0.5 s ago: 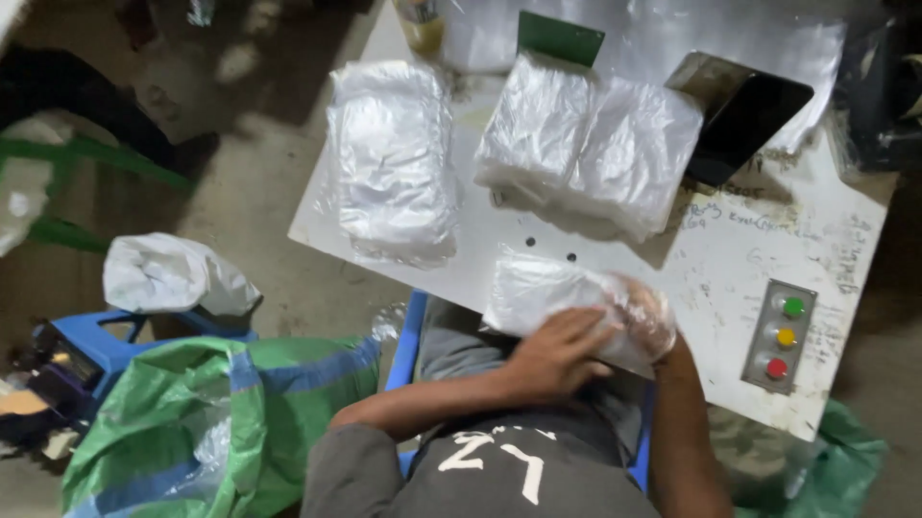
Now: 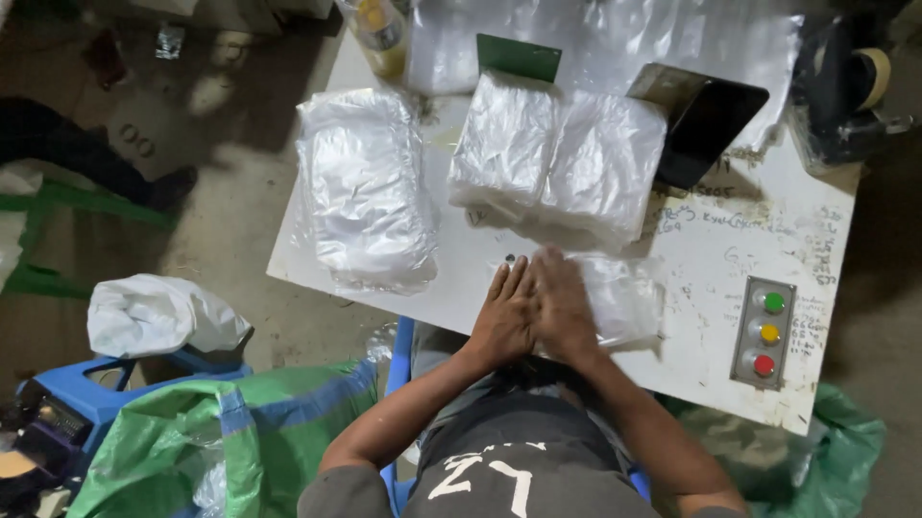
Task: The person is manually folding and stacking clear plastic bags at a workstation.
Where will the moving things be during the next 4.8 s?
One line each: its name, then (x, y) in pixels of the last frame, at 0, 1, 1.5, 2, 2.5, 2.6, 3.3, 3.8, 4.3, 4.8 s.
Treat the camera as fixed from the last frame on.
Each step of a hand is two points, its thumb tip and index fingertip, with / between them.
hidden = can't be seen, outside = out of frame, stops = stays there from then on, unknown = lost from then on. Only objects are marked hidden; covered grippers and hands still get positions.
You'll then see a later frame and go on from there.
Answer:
folded packet of clear plastic bags: (594, 302) (559, 365) (543, 354) (527, 278) (538, 277) (544, 278) (621, 191) (606, 158) stops
loose bunch of clear plastic bags: (475, 32) (475, 32) (475, 32) (475, 32) (475, 32) (475, 32) (475, 32) (475, 32) outside (404, 15)
loose bunch of clear plastic bags: (691, 40) (691, 40) (691, 40) (691, 40) (691, 40) (691, 40) (691, 40) (691, 40) (704, 40) (795, 209)
left hand: (549, 309)/(550, 272) (566, 323)/(553, 303) (555, 323)/(545, 321) (520, 306)/(517, 294) (581, 312)/(581, 313) (582, 313)/(582, 315) (555, 302)/(534, 255) (403, 83)/(421, 97) (468, 30)/(446, 47) (430, 148)/(423, 134)
right hand: (509, 308)/(534, 257) (590, 317)/(593, 300) (676, 317)/(651, 294) (911, 101)/(902, 109) (676, 254)/(668, 262) (607, 286)/(609, 298) (624, 221)/(658, 180) (770, 123)/(787, 147) (736, 84)/(759, 74) (753, 286)/(760, 239)

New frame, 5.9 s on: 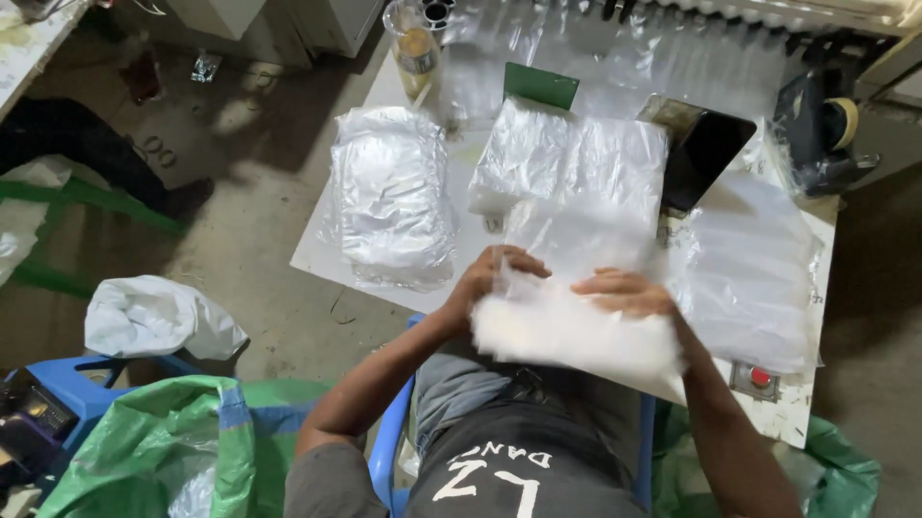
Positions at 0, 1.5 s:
left hand: (530, 287)/(534, 287) (426, 226)/(407, 224)
right hand: (613, 337)/(594, 305) (547, 326)/(554, 297)

